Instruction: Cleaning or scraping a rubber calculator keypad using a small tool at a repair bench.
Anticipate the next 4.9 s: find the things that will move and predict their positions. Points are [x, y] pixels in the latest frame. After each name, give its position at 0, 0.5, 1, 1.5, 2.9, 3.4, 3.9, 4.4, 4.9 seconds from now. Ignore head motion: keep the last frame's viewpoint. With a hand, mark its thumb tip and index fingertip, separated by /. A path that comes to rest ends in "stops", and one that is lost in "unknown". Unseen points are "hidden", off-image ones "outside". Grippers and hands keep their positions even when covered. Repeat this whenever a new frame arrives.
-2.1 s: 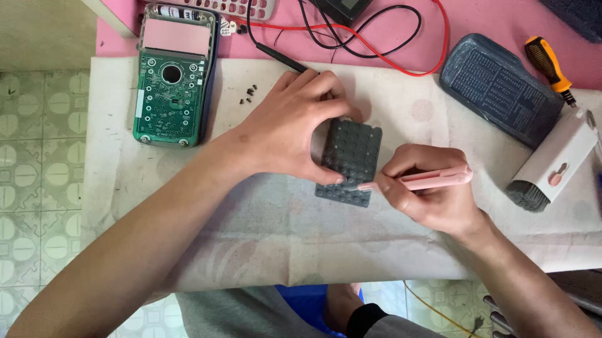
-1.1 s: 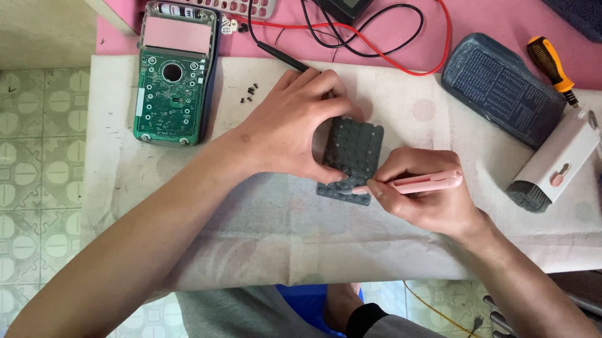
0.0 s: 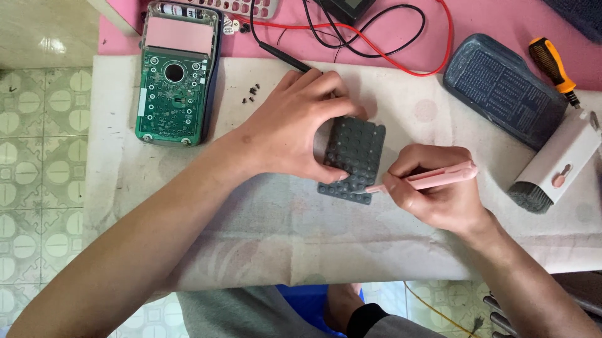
pink pen-shaped scraping tool: [422, 180] [424, 182] [417, 185] [414, 187] [470, 146] [435, 210] [435, 209] [437, 201] [436, 202]
left hand: [341, 177]/[359, 123] [341, 181]/[361, 123] [339, 191]/[366, 121] [338, 191]/[366, 121] [351, 179]/[367, 131] [351, 150]/[360, 131] [359, 130]/[354, 137] [358, 118]/[355, 124] [358, 118]/[355, 125]
right hand: [387, 176]/[396, 187] [388, 181]/[395, 190] [380, 182]/[388, 191] [376, 186]/[388, 196] [444, 126]/[443, 137] [397, 204]/[399, 201] [396, 199]/[401, 196] [401, 190]/[405, 186] [398, 192]/[402, 187]

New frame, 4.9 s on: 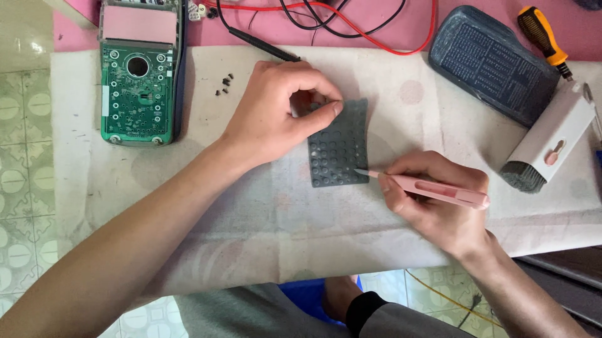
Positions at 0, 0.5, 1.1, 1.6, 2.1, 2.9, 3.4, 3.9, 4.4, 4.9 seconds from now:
pink pen-shaped scraping tool: [425, 188] [425, 187] [436, 179] [439, 181] [437, 182] [432, 187] [432, 188] [443, 181] [448, 185] [450, 170]
white cleaning brush: [550, 137] [550, 137] [550, 137] [550, 137] [550, 137] [550, 137] [550, 137] [550, 137] [550, 137] [575, 119]
left hand: [339, 104]/[336, 112] [340, 104]/[337, 112] [340, 103]/[337, 111] [338, 103]/[337, 112] [340, 103]/[337, 111] [340, 104]/[337, 110] [339, 103]/[336, 111] [339, 103]/[337, 111] [341, 105]/[338, 110] [328, 87]/[337, 70]
right hand: [386, 180]/[390, 174] [386, 179]/[389, 174] [397, 173]/[402, 168] [400, 174]/[404, 172] [395, 174]/[400, 172] [388, 181]/[392, 180] [389, 184]/[392, 183] [401, 178]/[404, 179] [401, 178]/[403, 182] [550, 106]/outside

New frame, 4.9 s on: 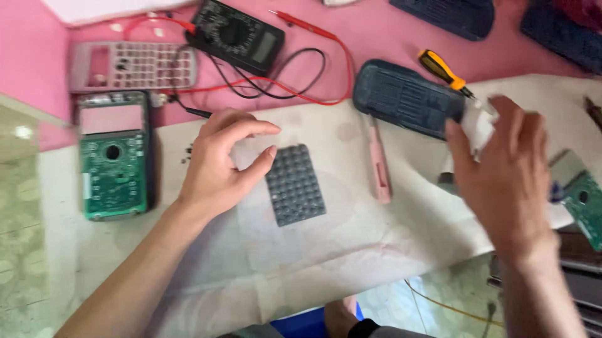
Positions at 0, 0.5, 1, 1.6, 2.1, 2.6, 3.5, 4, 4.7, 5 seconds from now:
white cleaning brush: [473, 136] [507, 114] [306, 152] [328, 133] [345, 177] [370, 133] [299, 135] [286, 151] [316, 142] [341, 121]
left hand: [273, 147]/[276, 133] [267, 205]/[269, 159] [298, 234]/[266, 140] [298, 233]/[267, 143] [300, 233]/[268, 146] [299, 235]/[276, 148] [300, 238]/[263, 115] [300, 233]/[261, 113] [301, 237]/[264, 111] [295, 244]/[274, 124]
right hand: [452, 130]/[495, 101] [492, 138]/[475, 115] [304, 180]/[295, 138] [315, 158]/[323, 117] [339, 202]/[341, 157] [354, 150]/[375, 109] [290, 161]/[296, 115] [283, 174]/[273, 123] [307, 164]/[309, 138] [328, 142]/[339, 100]

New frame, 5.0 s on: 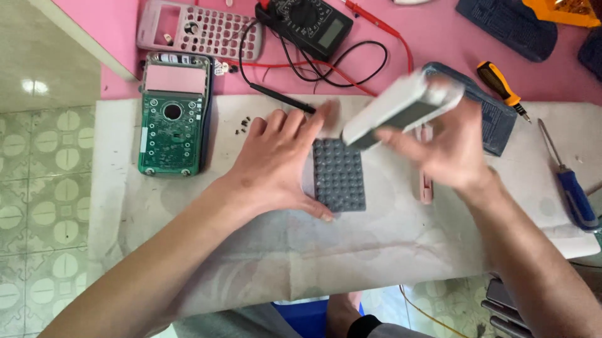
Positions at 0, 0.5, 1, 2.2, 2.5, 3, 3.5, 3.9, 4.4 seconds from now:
white cleaning brush: [400, 113] [354, 226] [360, 268] [396, 130] [377, 148] [376, 104] [347, 135] [367, 116] [384, 154]
left hand: [324, 228]/[325, 107] [323, 148]/[324, 122] [322, 148]/[318, 104] [324, 212]/[308, 123] [324, 214]/[305, 123] [323, 212]/[305, 129] [323, 213]/[307, 125] [324, 213]/[307, 128] [323, 214]/[303, 130]
right hand: [380, 133]/[400, 92] [381, 250]/[348, 207] [349, 299]/[354, 255] [387, 146]/[393, 113] [365, 168]/[377, 126] [357, 119]/[371, 82] [341, 158]/[360, 110] [356, 132]/[372, 91] [370, 172]/[387, 138]

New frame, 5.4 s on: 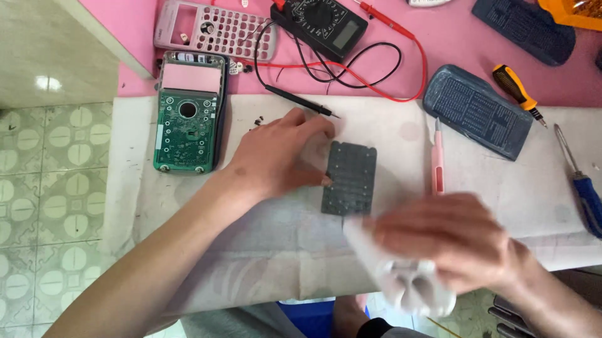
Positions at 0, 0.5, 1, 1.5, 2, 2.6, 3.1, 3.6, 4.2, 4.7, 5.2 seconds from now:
gray rubber keypad: [349, 179] [349, 177] [337, 184] [421, 174] [415, 206] [352, 220] [352, 220] [348, 215] [345, 211] stops
pink pen-shaped scraping tool: [438, 161] [438, 161] [438, 161] [438, 161] [438, 161] [438, 161] [477, 135] [376, 156] [378, 170] [379, 174] [378, 177]
white cleaning brush: [397, 266] [494, 247] [529, 190] [533, 204] stops
left hand: [327, 185]/[330, 138] [323, 179]/[337, 139] [333, 165]/[327, 150] [415, 187]/[422, 124] [396, 222]/[391, 194] [320, 227]/[300, 212] [328, 184]/[325, 168] [336, 207]/[323, 172] [331, 198]/[318, 171] [314, 185]/[305, 175] [317, 186]/[311, 172]
right hand: [411, 282]/[388, 240] [484, 286]/[475, 211] [524, 186]/[550, 147] [427, 122]/[391, 151] [408, 184]/[388, 164] [457, 148]/[435, 119] [435, 134]/[435, 152] [351, 161]/[355, 152] [351, 171]/[359, 164] [354, 168]/[358, 168] [351, 171]/[353, 169]

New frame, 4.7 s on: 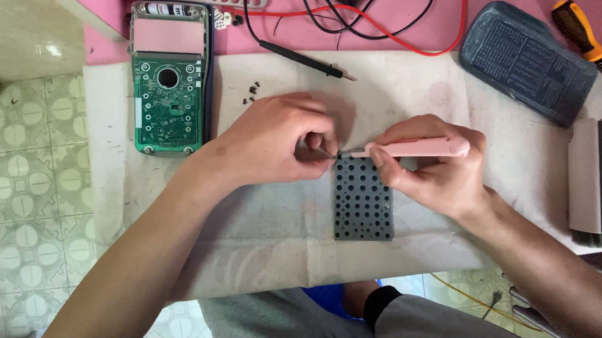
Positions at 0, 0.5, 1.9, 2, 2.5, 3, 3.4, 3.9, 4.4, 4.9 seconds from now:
pink pen-shaped scraping tool: [406, 149] [407, 156] [403, 159] [408, 156] [417, 151] [416, 155] [422, 155] [422, 154] [417, 153] [421, 160]
left hand: [327, 163]/[317, 151] [331, 164]/[323, 148] [335, 169]/[320, 147] [333, 168]/[320, 147] [332, 167]/[330, 146] [334, 168]/[328, 144] [335, 167]/[324, 146] [336, 170]/[330, 151] [335, 172]/[332, 148] [338, 170]/[321, 149]

